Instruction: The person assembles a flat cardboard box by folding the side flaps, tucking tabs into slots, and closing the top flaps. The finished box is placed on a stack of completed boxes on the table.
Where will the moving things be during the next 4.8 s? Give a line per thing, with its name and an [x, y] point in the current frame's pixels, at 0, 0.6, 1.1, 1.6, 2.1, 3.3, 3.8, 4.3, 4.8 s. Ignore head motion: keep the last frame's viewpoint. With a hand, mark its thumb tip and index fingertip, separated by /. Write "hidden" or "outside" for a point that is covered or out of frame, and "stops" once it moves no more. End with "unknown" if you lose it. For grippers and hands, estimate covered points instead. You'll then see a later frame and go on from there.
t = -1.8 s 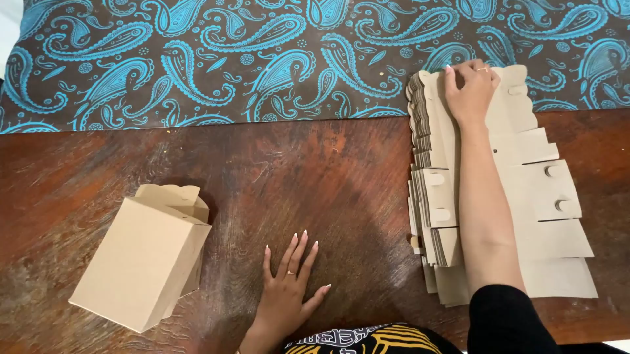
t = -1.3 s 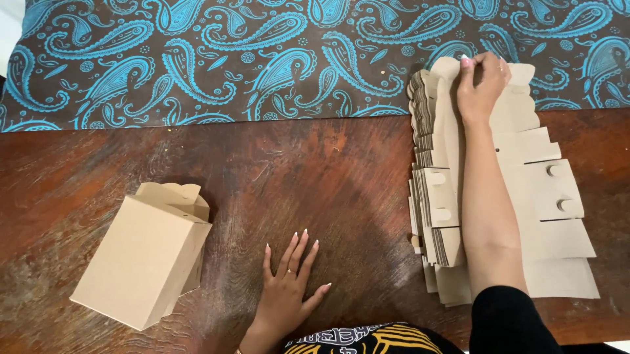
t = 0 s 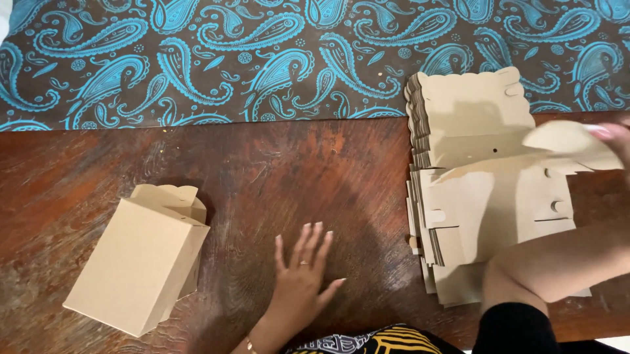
scalloped brown cardboard box blank: hidden [488, 168] [486, 169] [487, 164] [511, 174] [467, 161] [394, 151] [328, 168] [338, 160]
left hand: [346, 280]/[330, 233] [432, 199]/[423, 155] [430, 201]/[424, 157] [432, 203]/[430, 160] [426, 190]/[426, 162] [430, 210]/[439, 180] [371, 125]/[355, 73] [300, 117]/[268, 88] [360, 275]/[341, 211]

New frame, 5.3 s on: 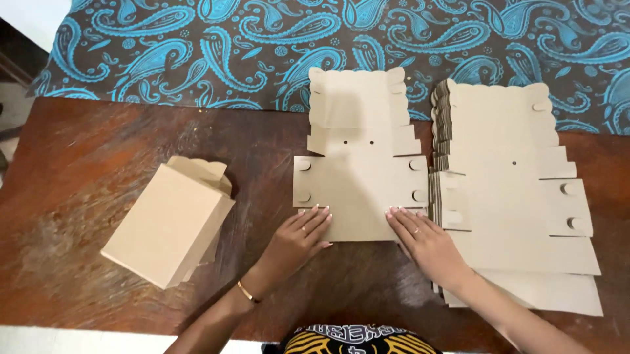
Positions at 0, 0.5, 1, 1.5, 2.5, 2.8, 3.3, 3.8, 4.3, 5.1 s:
scalloped brown cardboard box blank: [359, 157] [354, 156] [349, 166] [347, 165] [345, 177] [347, 184] [344, 180] stops
left hand: [330, 245]/[333, 218] [322, 230]/[328, 219] [318, 222]/[345, 213] [331, 226]/[345, 212] [300, 235]/[302, 183] [307, 216]/[297, 189] [296, 191]/[280, 177] [297, 203]/[279, 174] [308, 224]/[290, 182] [291, 203]/[276, 168]
right hand: [395, 238]/[387, 217] [399, 225]/[397, 221] [358, 254]/[354, 216] [358, 254]/[368, 205] [385, 222]/[378, 211] [399, 202]/[395, 200] [371, 226]/[373, 186] stops

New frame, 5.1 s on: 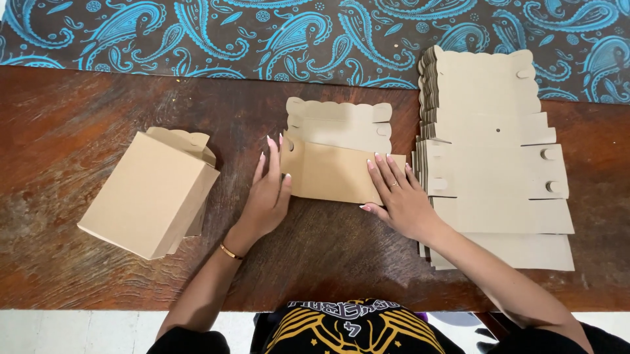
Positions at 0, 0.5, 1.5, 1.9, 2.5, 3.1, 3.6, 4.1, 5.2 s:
scalloped brown cardboard box blank: [339, 157] [339, 157] [342, 156] [341, 151] [341, 178] [332, 166] [336, 165] [332, 172] [329, 169]
left hand: [287, 178]/[272, 141] [279, 180]/[278, 139] [347, 194]/[334, 144] [345, 197]/[339, 141] [328, 234]/[343, 227] [331, 234]/[342, 192] [341, 236]/[344, 197] [338, 221]/[345, 195] [332, 219]/[336, 186]
right hand: [364, 208]/[370, 166] [365, 208]/[369, 167] [369, 162]/[369, 145] [365, 120]/[364, 100] [367, 108]/[375, 106] [356, 118]/[359, 112] [354, 110]/[359, 99] [340, 176]/[332, 169] [342, 180]/[326, 156]

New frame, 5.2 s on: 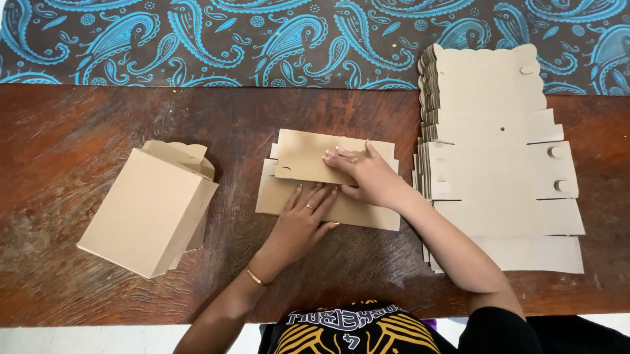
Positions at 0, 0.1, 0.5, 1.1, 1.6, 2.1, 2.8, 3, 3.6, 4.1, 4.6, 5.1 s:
scalloped brown cardboard box blank: [331, 178] [332, 178] [334, 159] [342, 167] [340, 170] [341, 172] [329, 166] [325, 169] [315, 169] [315, 170] [321, 167] [338, 127]
left hand: [336, 226]/[338, 192] [336, 226]/[338, 192] [337, 228]/[324, 179] [332, 266]/[321, 243] [296, 251]/[259, 213] [308, 254]/[296, 229] [315, 239]/[266, 202] [315, 245]/[256, 201] [303, 242]/[242, 200] [305, 241]/[250, 203] [322, 240]/[314, 205] [340, 190]/[330, 165]
right hand: [345, 186]/[327, 162] [346, 185]/[328, 163] [383, 132]/[381, 116] [405, 196]/[401, 166] [413, 234]/[435, 258] [400, 245]/[383, 237] [355, 242]/[401, 198] [352, 245]/[398, 198] [348, 244]/[386, 194] [347, 245]/[351, 213] [350, 243]/[341, 214] [354, 179]/[355, 166]

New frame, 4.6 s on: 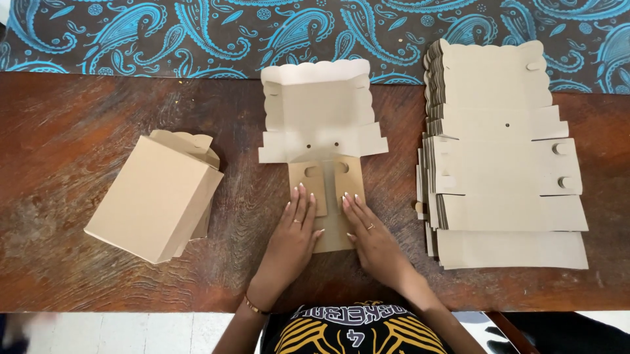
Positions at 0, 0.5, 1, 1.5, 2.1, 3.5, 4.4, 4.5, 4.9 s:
scalloped brown cardboard box blank: [324, 157] [341, 118] [339, 104] [338, 97] [338, 106] [339, 104] [324, 103] stops
left hand: [323, 230]/[316, 196] [342, 181]/[333, 156] [325, 109]/[266, 88] [325, 108]/[310, 79] [332, 125]/[325, 100] [294, 121]/[300, 138] [320, 143]/[278, 119] [321, 144]/[271, 101] [327, 170]/[306, 117]
right hand: [351, 234]/[342, 204] [356, 171]/[357, 158] [348, 126]/[404, 96] [347, 120]/[353, 92] [341, 132]/[351, 105] [376, 126]/[354, 128] [344, 140]/[377, 93] [343, 138]/[356, 102] [332, 175]/[342, 115]

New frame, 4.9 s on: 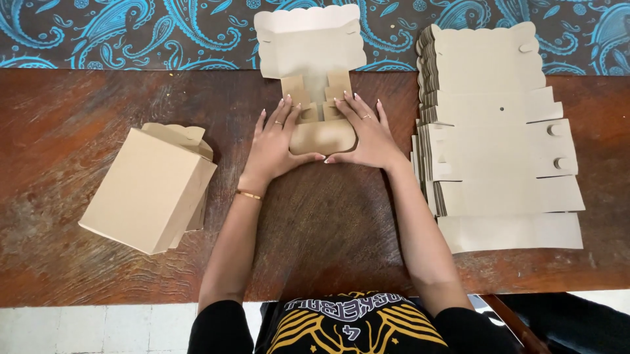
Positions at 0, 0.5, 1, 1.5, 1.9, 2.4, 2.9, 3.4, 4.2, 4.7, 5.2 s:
scalloped brown cardboard box blank: [316, 92] [323, 94] [324, 93] [319, 87] [329, 87] [325, 92] [329, 96] [326, 95] [323, 94] [323, 98] [331, 123]
left hand: [322, 159]/[300, 106] [322, 169]/[304, 108] [326, 173]/[308, 113] [315, 137]/[281, 89] [317, 143]/[293, 100] [317, 131]/[266, 88] [322, 144]/[286, 88] [310, 141]/[289, 100] [311, 136]/[287, 88] [313, 135]/[292, 100] [304, 131]/[295, 131]
right hand: [327, 163]/[335, 103] [338, 131]/[342, 115] [343, 122]/[349, 127] [351, 128]/[348, 93] [344, 124]/[348, 105] [343, 121]/[348, 113] [348, 117]/[351, 120] [351, 109]/[350, 113] [340, 118]/[351, 89] [334, 137]/[339, 101] [348, 119]/[360, 113]

